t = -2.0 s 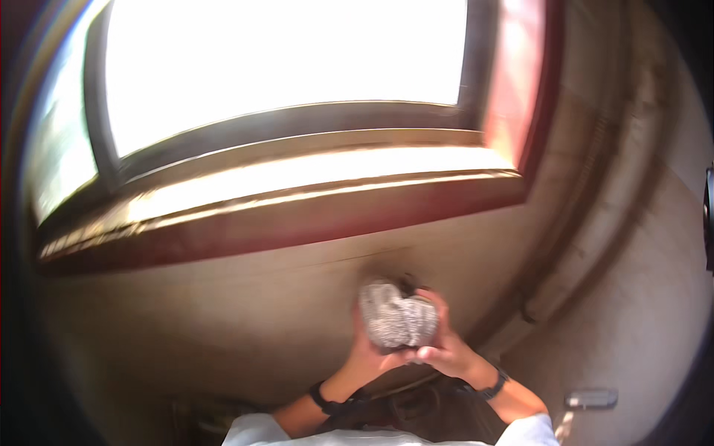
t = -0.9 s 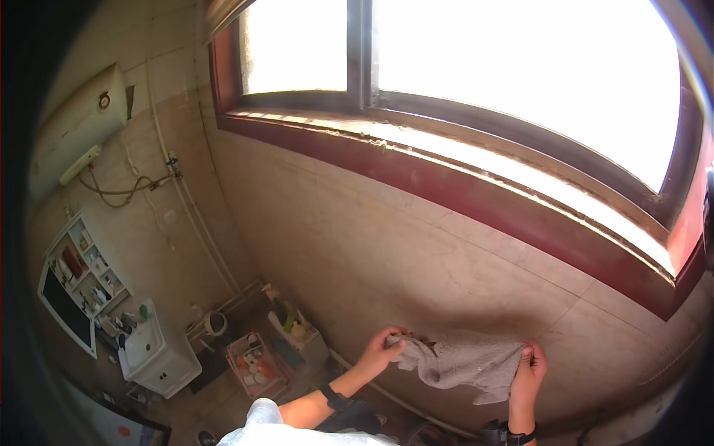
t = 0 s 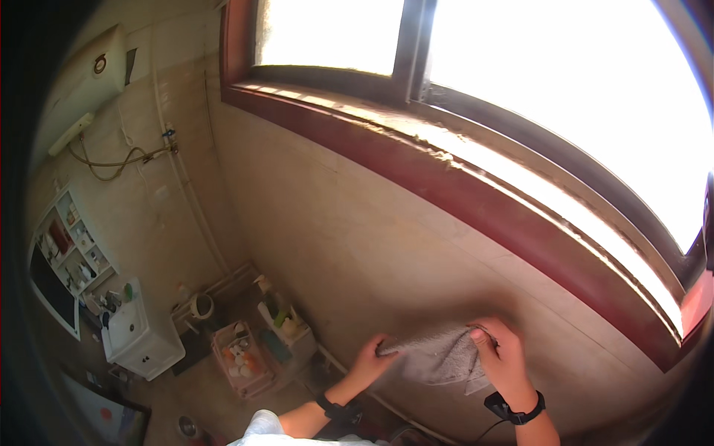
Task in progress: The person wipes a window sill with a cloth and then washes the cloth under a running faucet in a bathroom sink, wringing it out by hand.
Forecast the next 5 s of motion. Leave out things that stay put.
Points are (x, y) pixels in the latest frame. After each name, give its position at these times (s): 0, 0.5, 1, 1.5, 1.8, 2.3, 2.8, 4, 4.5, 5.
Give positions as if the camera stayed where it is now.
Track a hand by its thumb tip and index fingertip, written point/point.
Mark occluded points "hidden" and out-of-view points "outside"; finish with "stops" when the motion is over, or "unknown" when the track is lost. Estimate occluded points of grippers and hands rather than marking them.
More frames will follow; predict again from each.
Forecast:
gray cloth with yellow trim: (438, 357) (389, 335) (406, 329) (406, 342) (378, 341) (331, 273) (295, 164) (465, 226) (428, 221) (434, 230)
left hand: (401, 350)/(395, 336) (365, 331)/(359, 336) (407, 362)/(405, 352) (370, 344)/(375, 348) (327, 323)/(334, 318) (325, 266)/(324, 252) (313, 162)/(317, 139) (462, 249)/(486, 232) (431, 235)/(453, 212) (437, 244)/(452, 218)
right hand: (471, 329)/(472, 324) (413, 307)/(420, 305) (412, 285)/(418, 293) (416, 301)/(416, 306) (411, 317)/(414, 324) (398, 337)/(409, 317) (446, 303)/(445, 285) (483, 261)/(498, 235) (445, 253)/(452, 236) (446, 259)/(452, 243)

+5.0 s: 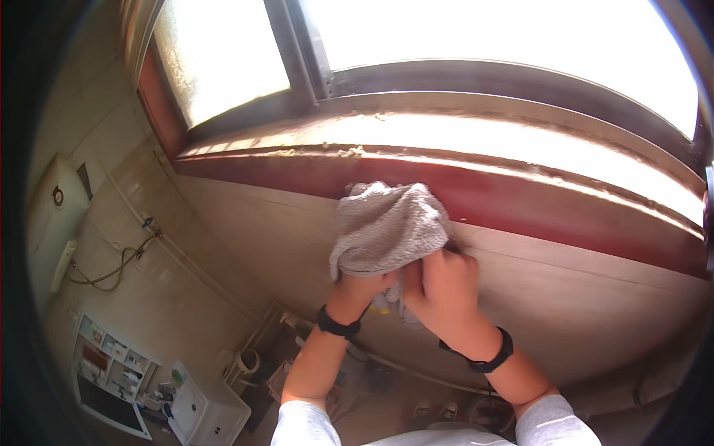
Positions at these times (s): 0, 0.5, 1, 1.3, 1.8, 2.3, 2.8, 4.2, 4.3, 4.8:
gray cloth with yellow trim: (389, 232) (386, 232) (386, 228) (385, 227) (394, 235) (396, 238) (384, 221) (399, 238) (402, 237) (372, 207)
left hand: (402, 241)/(406, 209) (401, 242)/(406, 211) (401, 235)/(410, 208) (407, 236)/(406, 204) (421, 252)/(408, 207) (405, 254)/(398, 221) (404, 226)/(404, 196) (410, 259)/(395, 215) (413, 258)/(401, 215) (391, 225)/(396, 191)
right hand: (413, 258)/(411, 239) (416, 256)/(412, 241) (415, 250)/(414, 225) (413, 249)/(412, 231) (410, 264)/(411, 250) (413, 263)/(413, 243) (410, 246)/(409, 221) (417, 264)/(414, 249) (421, 260)/(414, 244) (405, 225)/(404, 204)

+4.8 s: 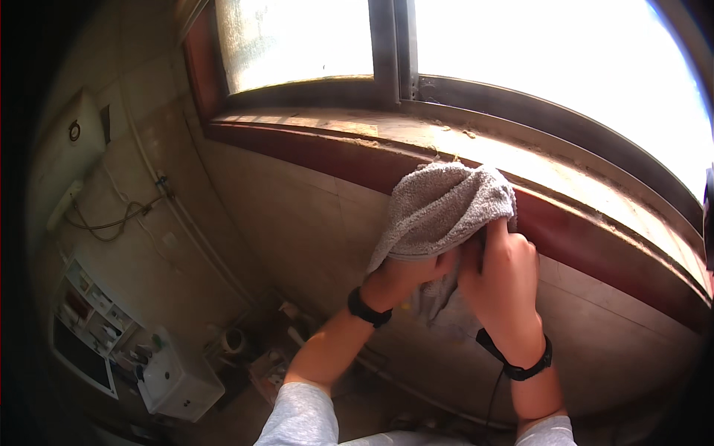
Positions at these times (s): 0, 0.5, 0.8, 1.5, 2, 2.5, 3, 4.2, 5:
gray cloth with yellow trim: (444, 215) (362, 191) (320, 160) (266, 142) (244, 184) (246, 143) (253, 133) (458, 228) (512, 253)
left hand: (454, 236)/(469, 205) (402, 187)/(393, 154) (354, 167)/(341, 141) (289, 146)/(283, 133) (280, 182)/(272, 164) (251, 137)/(254, 147) (269, 125)/(267, 125) (497, 214)/(506, 197) (520, 216)/(535, 187)
right hand: (476, 239)/(481, 219) (392, 192)/(408, 176) (345, 172)/(352, 162) (279, 155)/(285, 140) (266, 175)/(267, 164) (263, 184)/(265, 144) (276, 174)/(281, 133) (506, 297)/(515, 237) (556, 233)/(570, 206)

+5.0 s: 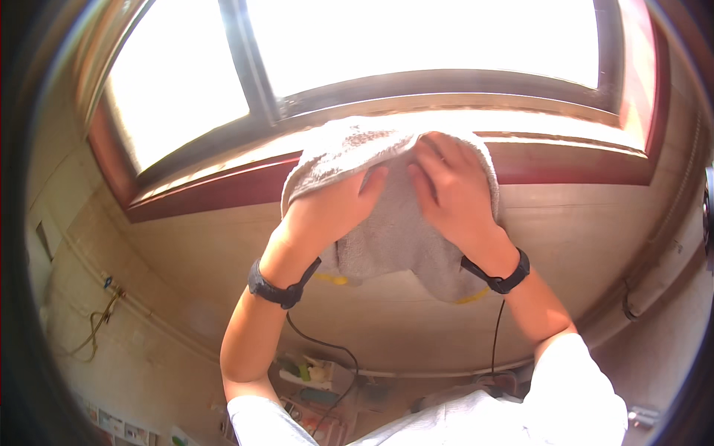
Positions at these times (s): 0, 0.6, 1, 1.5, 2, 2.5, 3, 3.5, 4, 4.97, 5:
gray cloth with yellow trim: (393, 195) (523, 181) (601, 172) (617, 172) (616, 181) (617, 185) (558, 173) (593, 186) (628, 183) (636, 323) (620, 318)
left hand: (385, 166)/(388, 139) (531, 163)/(533, 141) (625, 166)/(627, 150) (637, 168)/(637, 155) (628, 186)/(630, 173) (639, 188)/(640, 174) (559, 185)/(568, 160) (598, 193)/(600, 180) (652, 183)/(652, 171) (654, 214)/(664, 166) (632, 196)/(639, 141)
right hand: (423, 164)/(422, 139) (542, 165)/(547, 153) (629, 163)/(631, 150) (635, 171)/(638, 153) (629, 183)/(636, 167) (629, 176)/(643, 158) (572, 175)/(583, 149) (609, 178)/(616, 162) (637, 183)/(644, 163) (684, 232)/(685, 205) (672, 222)/(672, 192)

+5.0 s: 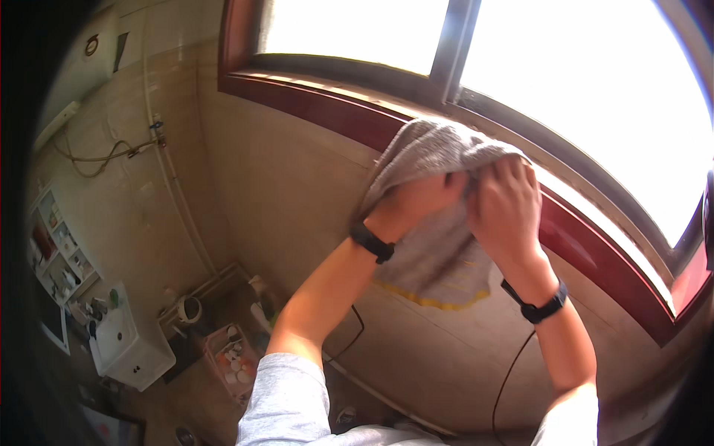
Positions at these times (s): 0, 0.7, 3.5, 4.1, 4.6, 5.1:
gray cloth with yellow trim: (440, 215) (302, 149) (590, 275) (630, 269) (614, 283) (611, 295)
left hand: (458, 166)/(468, 149) (305, 101)/(303, 103) (603, 248)/(629, 238) (643, 226)/(666, 224) (634, 262)/(630, 248) (626, 294)/(632, 263)
right hand: (480, 189)/(483, 175) (310, 112)/(312, 104) (615, 256)/(633, 245) (664, 251)/(668, 238) (641, 248)/(650, 249) (636, 256)/(642, 257)

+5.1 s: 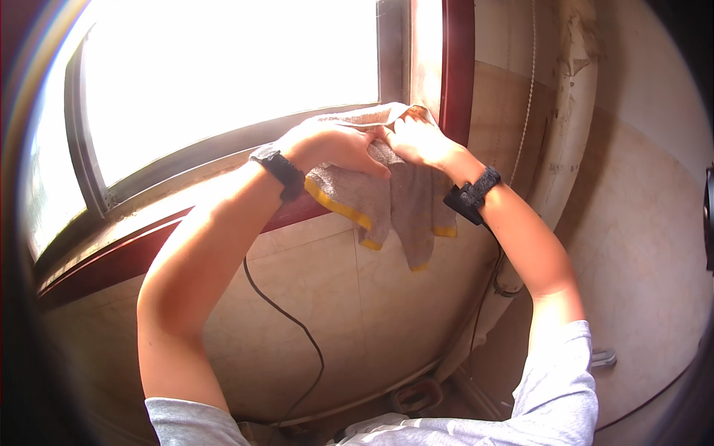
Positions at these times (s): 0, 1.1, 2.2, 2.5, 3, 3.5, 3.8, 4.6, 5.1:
gray cloth with yellow trim: (386, 184) (391, 184) (388, 188) (348, 199) (273, 217) (247, 233) (254, 234) (259, 245) (264, 243)
left hand: (388, 173)/(378, 137) (383, 174)/(357, 144) (377, 184)/(364, 145) (348, 190)/(335, 143) (254, 217)/(250, 168) (214, 230)/(208, 177) (211, 230)/(202, 179) (214, 236)/(204, 180) (210, 231)/(201, 185)
right hand: (377, 127)/(396, 118) (379, 125)/(391, 118) (388, 136)/(391, 135) (360, 145)/(369, 147) (286, 170)/(294, 166) (227, 175)/(256, 179) (221, 180)/(262, 191) (227, 183)/(255, 185) (214, 200)/(228, 201)

